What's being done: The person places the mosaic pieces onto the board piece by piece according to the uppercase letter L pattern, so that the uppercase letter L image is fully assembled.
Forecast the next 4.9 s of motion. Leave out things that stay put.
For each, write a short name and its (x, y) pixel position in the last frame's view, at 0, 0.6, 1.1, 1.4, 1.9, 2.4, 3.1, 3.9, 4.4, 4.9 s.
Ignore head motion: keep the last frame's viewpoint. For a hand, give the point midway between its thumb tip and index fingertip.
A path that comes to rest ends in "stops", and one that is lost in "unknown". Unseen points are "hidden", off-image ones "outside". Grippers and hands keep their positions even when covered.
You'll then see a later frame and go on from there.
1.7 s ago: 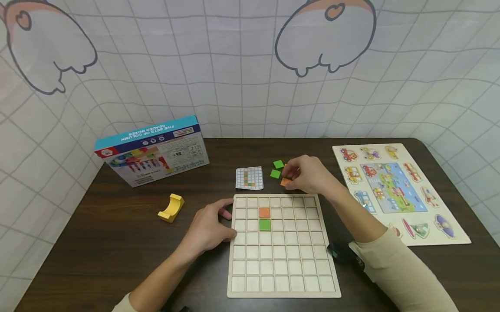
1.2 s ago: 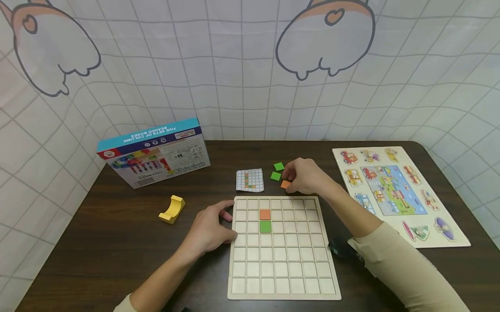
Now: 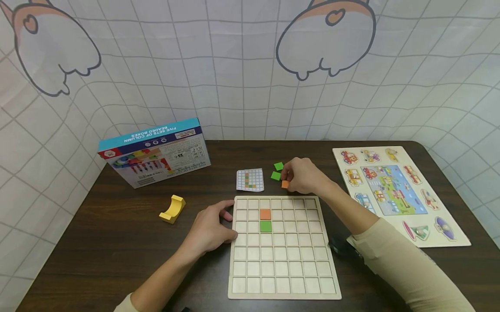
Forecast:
orange square mosaic tile: (285, 185) (285, 185) (286, 185) (286, 185) (286, 187) (287, 188) (285, 193) (283, 200) (281, 205) (281, 210)
right hand: (286, 184) (286, 184) (286, 184) (286, 185) (286, 186) (287, 188) (284, 195) (281, 200) (280, 205) (280, 210)

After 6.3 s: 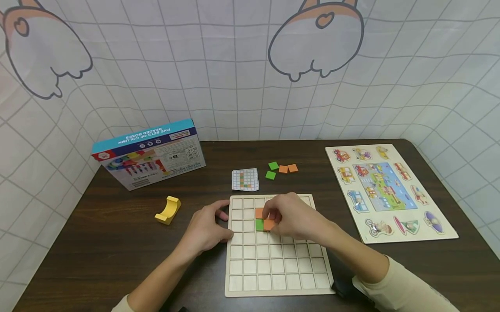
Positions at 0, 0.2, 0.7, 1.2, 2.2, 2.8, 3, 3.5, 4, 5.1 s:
orange square mosaic tile: (270, 224) (268, 226) (265, 233) (262, 236) stops
right hand: (270, 223) (269, 225) (266, 232) (264, 234) (263, 234) (262, 233) (262, 233) (266, 227) (268, 220) (276, 188)

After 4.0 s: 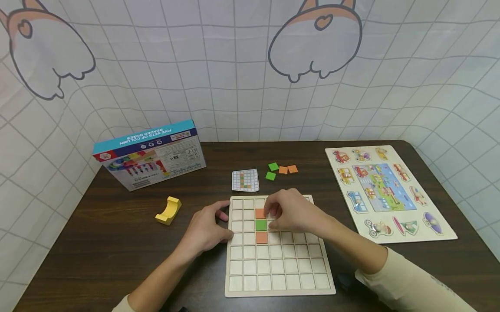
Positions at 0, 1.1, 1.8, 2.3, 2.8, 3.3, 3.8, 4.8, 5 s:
right hand: (268, 220) (276, 189) (275, 180) (273, 177) (271, 177) stops

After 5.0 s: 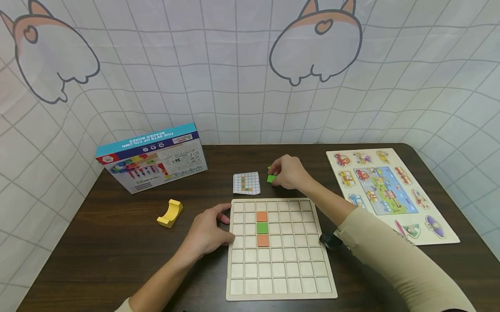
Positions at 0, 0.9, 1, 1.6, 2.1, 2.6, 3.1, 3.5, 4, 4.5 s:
green square mosaic tile: (271, 179) (271, 178) (272, 177) (274, 179) (273, 181) (274, 185) (275, 188) (275, 193) (274, 198) (272, 207)
right hand: (270, 179) (270, 178) (271, 178) (272, 179) (272, 181) (273, 184) (275, 188) (274, 193) (273, 198) (271, 207)

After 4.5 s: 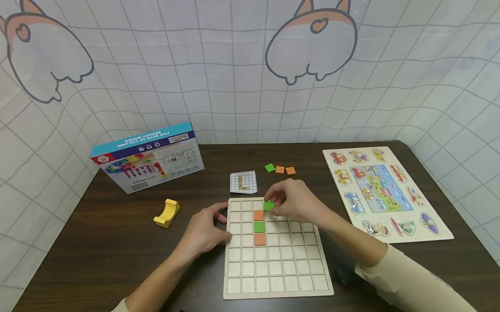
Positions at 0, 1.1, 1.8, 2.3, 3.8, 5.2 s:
green square mosaic tile: (269, 206) (265, 226) (262, 241) (262, 250) stops
right hand: (268, 206) (263, 226) (261, 240) (261, 248) (261, 250) (266, 230)

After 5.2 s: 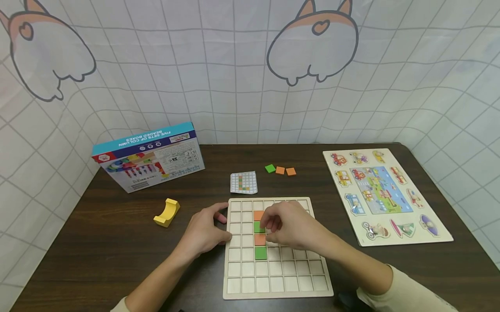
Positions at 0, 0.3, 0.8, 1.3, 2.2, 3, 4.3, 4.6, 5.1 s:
right hand: (266, 231) (268, 226) (272, 218) (275, 210) (287, 190) (291, 175) (287, 172) stops

